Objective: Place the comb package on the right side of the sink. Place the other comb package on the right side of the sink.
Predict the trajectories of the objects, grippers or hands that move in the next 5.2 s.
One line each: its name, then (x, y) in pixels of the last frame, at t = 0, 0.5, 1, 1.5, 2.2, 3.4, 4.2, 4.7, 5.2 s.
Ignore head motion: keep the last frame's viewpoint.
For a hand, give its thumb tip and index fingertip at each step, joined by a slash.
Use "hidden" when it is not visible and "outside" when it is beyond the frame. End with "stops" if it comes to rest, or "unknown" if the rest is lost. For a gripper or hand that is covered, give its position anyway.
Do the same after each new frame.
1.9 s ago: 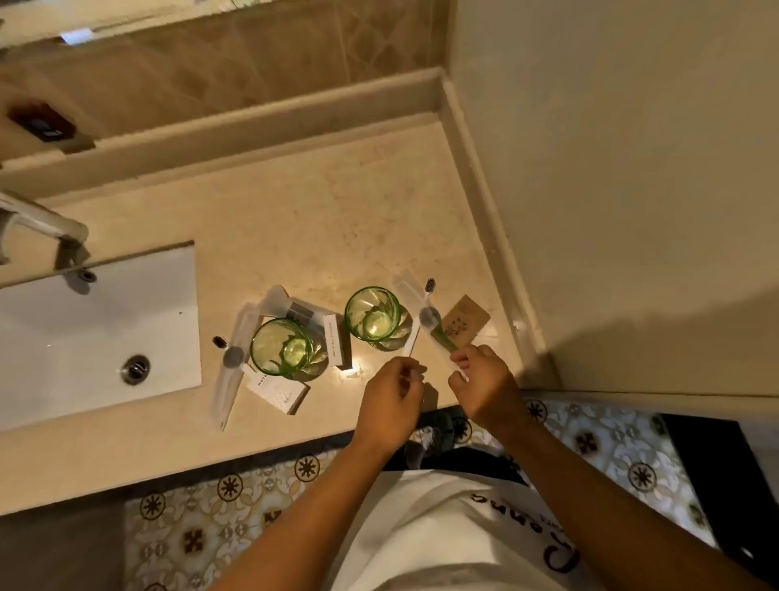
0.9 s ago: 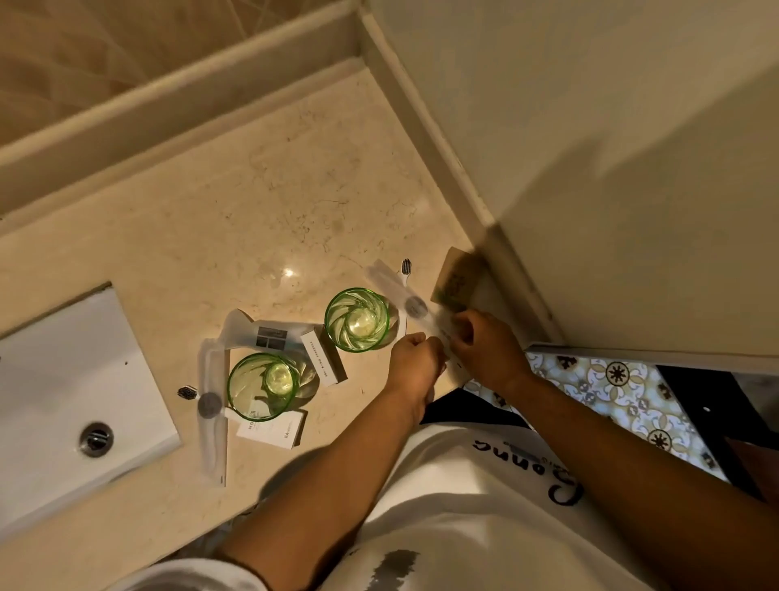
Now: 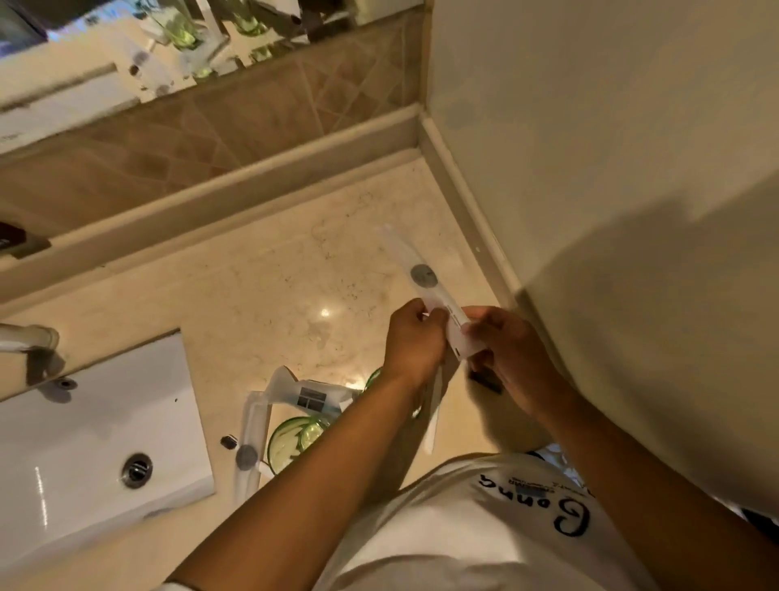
translucent comb package with grey dot: (431, 290) (413, 224) (416, 218) (419, 220) (431, 200) stops
left hand: (435, 313)/(448, 315) (410, 228)/(405, 234) (407, 217)/(395, 225) (401, 217)/(399, 205) (417, 197)/(414, 173) (418, 206)/(413, 178) (376, 204)/(370, 189) (213, 381)/(219, 376) (241, 512)/(229, 508)
right hand: (458, 327)/(454, 324) (432, 254)/(430, 272) (437, 253)/(435, 256) (419, 262)/(424, 242) (418, 261)/(432, 236) (421, 260)/(431, 236) (400, 265)/(401, 245) (292, 342)/(285, 344) (258, 409)/(239, 391)

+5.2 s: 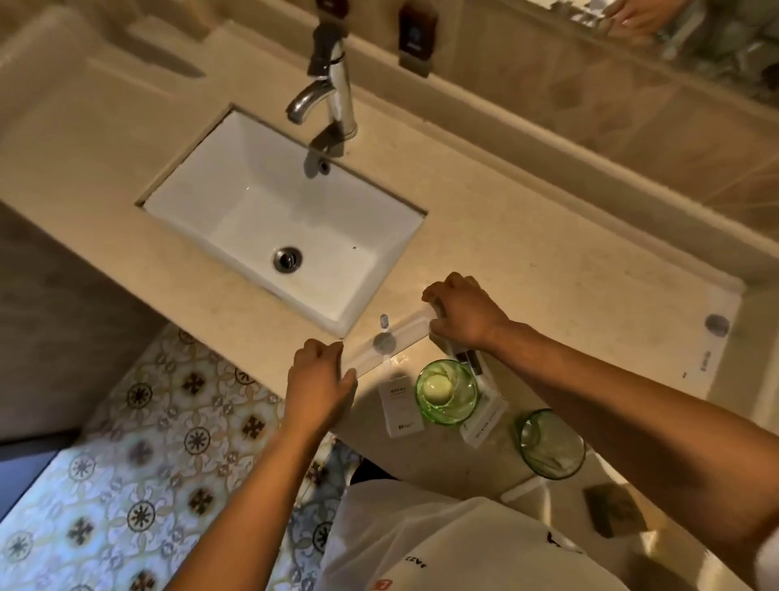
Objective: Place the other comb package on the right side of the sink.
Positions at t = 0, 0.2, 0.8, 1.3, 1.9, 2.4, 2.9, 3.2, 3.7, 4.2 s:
translucent comb package with grey dot: (382, 346) (379, 348) (399, 336) (552, 256) (676, 312) (685, 311) (690, 310) (693, 309) (694, 315) (697, 316)
left hand: (353, 373)/(343, 358) (355, 372)/(345, 352) (379, 359)/(380, 350) (525, 270)/(520, 278) (634, 329)/(633, 331) (649, 310)/(658, 296) (664, 311)/(682, 300) (667, 311)/(687, 301) (668, 316)/(692, 304) (670, 315)/(688, 299)
right hand: (433, 326)/(428, 298) (423, 323)/(423, 295) (436, 291)/(430, 292) (570, 269)/(560, 266) (666, 336)/(671, 329) (660, 344)/(673, 336) (633, 349)/(662, 332) (632, 347)/(664, 333) (625, 355)/(663, 341) (628, 353)/(661, 338)

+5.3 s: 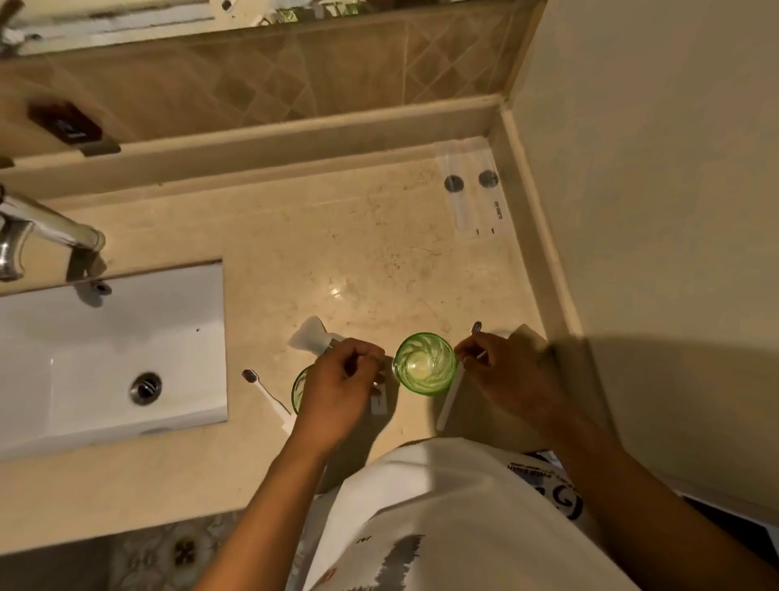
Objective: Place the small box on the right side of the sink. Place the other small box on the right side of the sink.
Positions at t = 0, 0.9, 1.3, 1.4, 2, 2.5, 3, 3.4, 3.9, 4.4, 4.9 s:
small white hotel box: (380, 396) (380, 396) (379, 384) (383, 383) (384, 369) (398, 293) (412, 233) (412, 184) (419, 162) stops
left hand: (367, 359)/(382, 360) (340, 446)/(354, 437) (371, 415)/(390, 412) (375, 411)/(398, 419) (374, 422)/(384, 399) (374, 313)/(364, 290) (394, 241)/(392, 223) (397, 186)/(402, 173) (409, 166)/(409, 154) (406, 165)/(402, 154) (330, 206)/(341, 202)
right hand: (467, 353)/(458, 352) (393, 432)/(386, 406) (371, 435)/(376, 410) (377, 432)/(382, 415) (387, 398)/(387, 403) (417, 310)/(401, 317) (423, 239)/(433, 230) (420, 191)/(422, 184) (424, 170)/(430, 160) (423, 167)/(428, 155) (414, 208)/(405, 200)

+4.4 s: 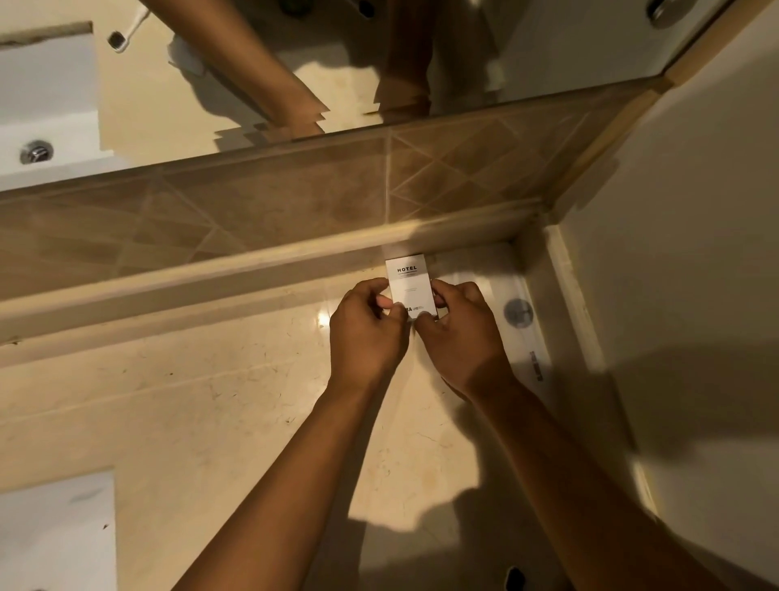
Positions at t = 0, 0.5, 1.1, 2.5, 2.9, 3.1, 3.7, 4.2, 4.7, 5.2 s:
small white hotel box: outside outside outside outside (272, 526) (320, 459) (366, 358) (375, 323) (372, 294) (370, 296)
left hand: (395, 305)/(387, 281) (265, 441)/(284, 432) outside outside (262, 540)/(256, 535) (310, 478)/(303, 469) (362, 394)/(350, 372) (374, 363)/(376, 325) (375, 332)/(374, 294) (382, 350)/(362, 280)
right hand: (421, 306)/(427, 278) (411, 422)/(395, 401) outside outside (312, 531)/(307, 494) (350, 470)/(342, 445) (379, 379)/(386, 341) (425, 324)/(412, 296) (422, 317)/(414, 292) (421, 329)/(432, 287)

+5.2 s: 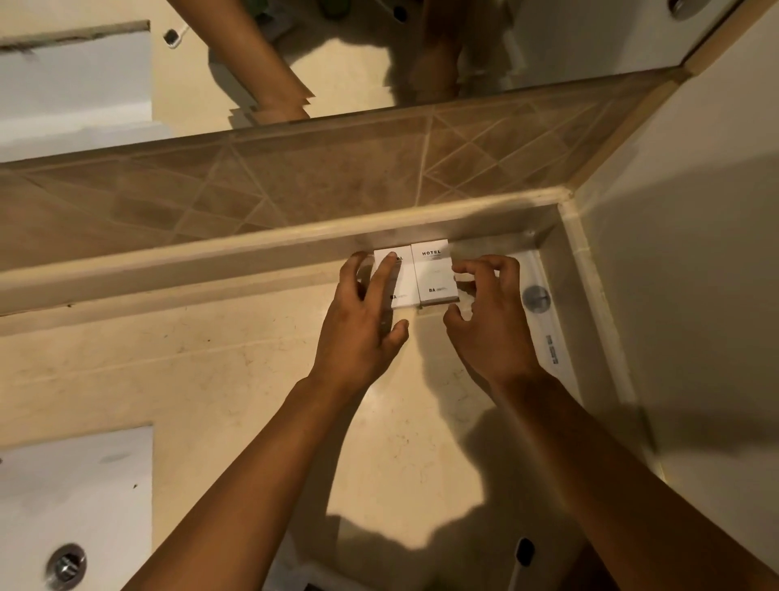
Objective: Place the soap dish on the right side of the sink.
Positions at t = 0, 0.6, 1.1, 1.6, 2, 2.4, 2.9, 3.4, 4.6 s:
brown and green soap box: outside outside outside outside outside outside (605, 588) (491, 409) (412, 258)
left hand: (406, 326)/(391, 259) (362, 486)/(371, 475) outside outside outside outside/(609, 563) (585, 552)/(593, 523) (440, 413)/(442, 397) (388, 285)/(379, 262)
right hand: (444, 308)/(456, 268) (457, 483)/(450, 450) outside outside outside outside outside (512, 439)/(529, 413) (442, 274)/(444, 256)

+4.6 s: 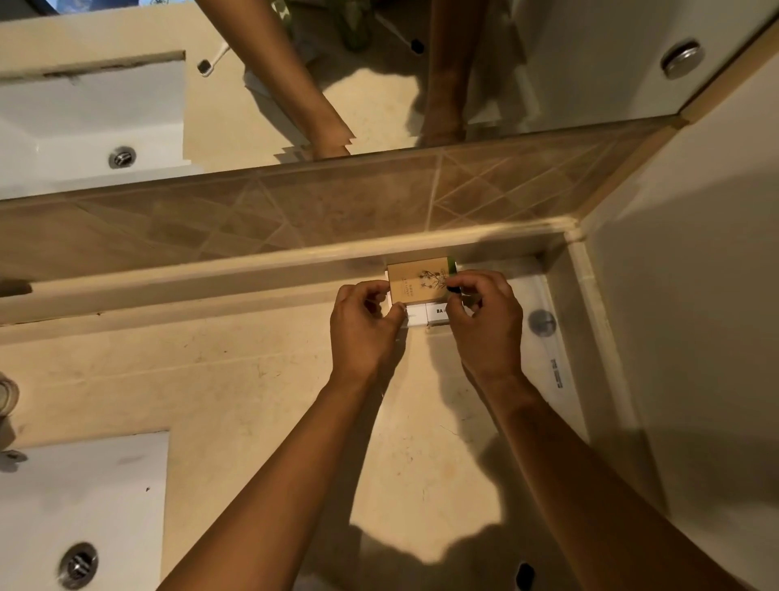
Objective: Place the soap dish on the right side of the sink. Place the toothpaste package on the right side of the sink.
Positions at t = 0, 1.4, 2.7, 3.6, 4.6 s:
frosted toothpaste packet with black label: hidden outside (309, 506) (321, 395) (331, 339)
left hand: (397, 305)/(389, 283) (270, 576)/(276, 559) (294, 473)/(303, 476) (334, 410)/(326, 379) (342, 374)/(326, 335)
right hand: (449, 296)/(452, 279) outside (355, 475)/(354, 471) (355, 395)/(362, 359) (352, 357)/(354, 317)

